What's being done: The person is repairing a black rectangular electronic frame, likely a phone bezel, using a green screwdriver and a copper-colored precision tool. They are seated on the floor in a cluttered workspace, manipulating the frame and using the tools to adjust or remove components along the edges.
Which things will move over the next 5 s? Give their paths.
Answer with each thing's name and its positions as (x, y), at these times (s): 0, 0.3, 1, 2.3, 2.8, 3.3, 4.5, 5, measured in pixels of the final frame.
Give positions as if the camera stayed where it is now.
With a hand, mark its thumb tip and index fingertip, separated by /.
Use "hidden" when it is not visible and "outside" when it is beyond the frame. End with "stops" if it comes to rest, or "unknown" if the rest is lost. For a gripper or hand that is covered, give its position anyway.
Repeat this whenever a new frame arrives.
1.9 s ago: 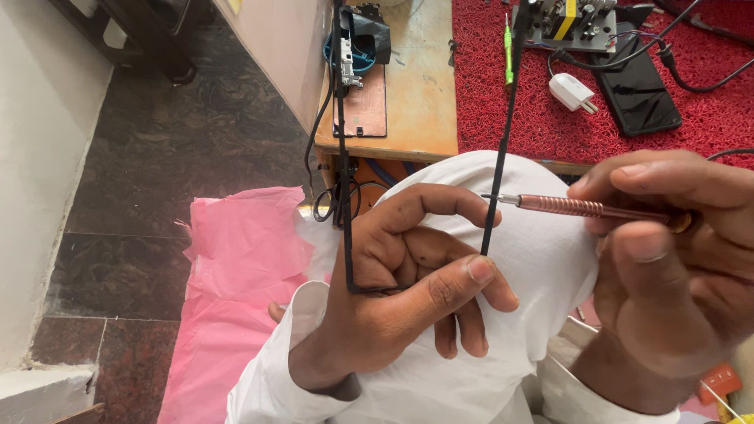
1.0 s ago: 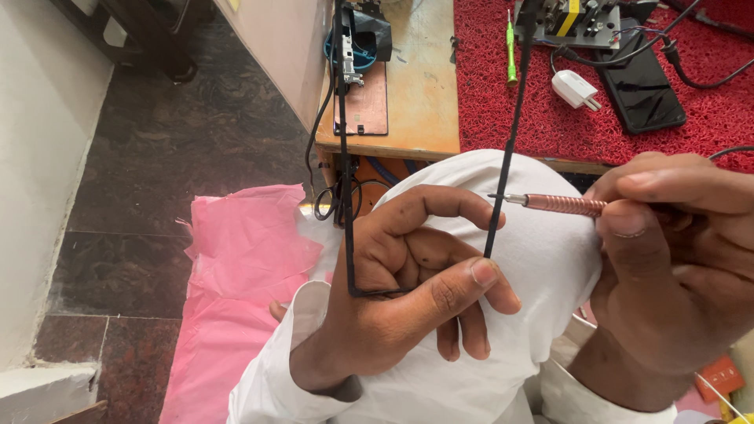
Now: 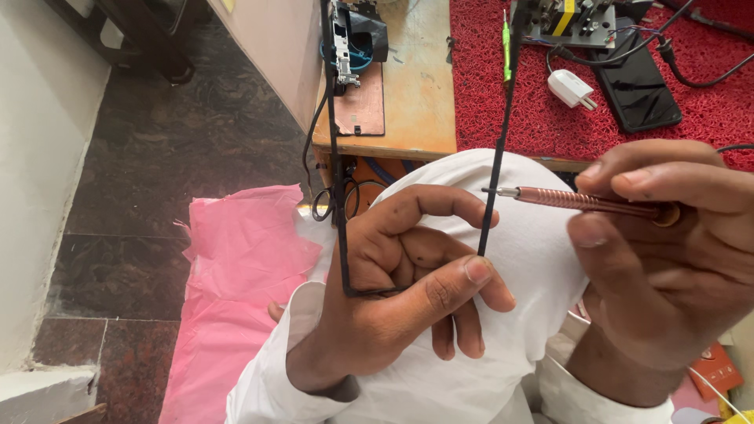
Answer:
right hand: (590, 212)/(635, 205) (612, 187)/(638, 173) (615, 200)/(629, 188) (583, 207)/(637, 198) (612, 188)/(631, 164) (587, 211)/(639, 180) (611, 191)/(641, 164) (609, 208)/(643, 166)

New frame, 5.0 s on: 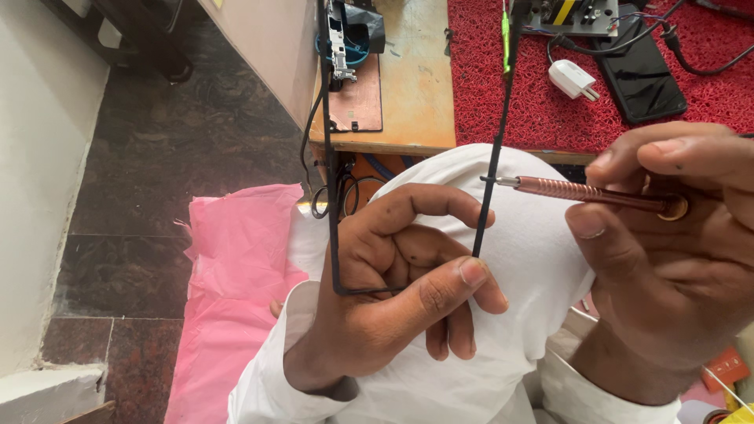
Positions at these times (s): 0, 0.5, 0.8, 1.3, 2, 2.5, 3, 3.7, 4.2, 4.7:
black rectangular phone bezel: (412, 134) (412, 133) (415, 134) (424, 135) (426, 133) (447, 237) (478, 191) (402, 261) (402, 251) (400, 248)
copper-colored precision tool: (584, 193) (585, 184) (582, 186) (593, 183) (592, 184) (599, 207) (592, 223) (544, 283) (588, 258) (580, 251)
left hand: (464, 264)/(478, 218) (463, 263)/(476, 217) (463, 262)/(474, 218) (465, 266)/(479, 223) (472, 281)/(480, 215) (329, 364)/(481, 249) (397, 339)/(427, 189) (442, 357)/(454, 242) (450, 325)/(475, 241) (452, 320)/(473, 239)
right hand: (604, 203)/(639, 159) (589, 193)/(641, 176) (582, 201)/(643, 168) (586, 194)/(635, 189) (595, 191)/(633, 184) (600, 216)/(635, 198) (585, 230)/(611, 207) (543, 285)/(555, 255) (594, 267)/(608, 238) (590, 258)/(623, 221)

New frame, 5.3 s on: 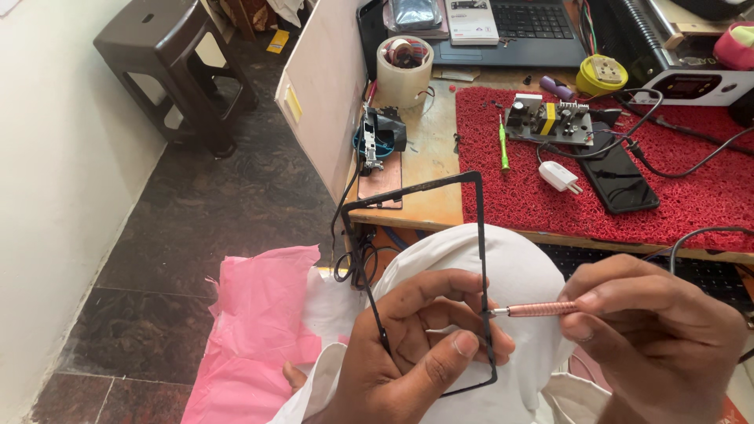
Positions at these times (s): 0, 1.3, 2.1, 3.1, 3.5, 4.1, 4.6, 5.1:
copper-colored precision tool: (563, 309) (562, 306) (561, 303) (562, 305) (563, 301) (543, 303) (533, 309) (541, 306)
left hand: (465, 338)/(477, 283) (469, 324)/(484, 292) (472, 325)/(485, 297) (472, 325)/(483, 298) (472, 328)/(483, 302) (461, 317)/(465, 301) stops
right hand: (569, 315)/(584, 295) (566, 307)/(584, 287) (567, 308)/(588, 278) (570, 301)/(579, 268) (564, 309)/(583, 283) (554, 312)/(557, 285) (544, 306)/(547, 273) (546, 315)/(556, 286)

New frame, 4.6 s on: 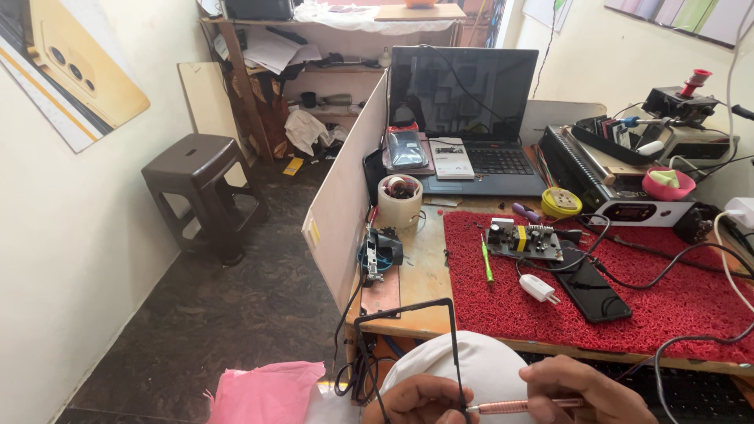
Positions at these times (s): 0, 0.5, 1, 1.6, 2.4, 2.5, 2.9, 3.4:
copper-colored precision tool: (525, 405) (529, 400) (539, 398) (532, 393) (534, 387) (534, 387) (525, 407) (490, 422)
left hand: (454, 408)/(458, 393) (457, 407)/(462, 396) (458, 403)/(470, 390) (456, 400)/(469, 390) (450, 393)/(467, 385) (450, 393)/(467, 384) (450, 394)/(465, 388) (462, 417)/(464, 399)
right hand: (535, 403)/(534, 368) (535, 410)/(539, 379) (555, 398)/(559, 367) (548, 401)/(549, 367) (545, 396)/(551, 368) (543, 396)/(549, 369) (547, 393)/(545, 376) (492, 423)/(503, 401)

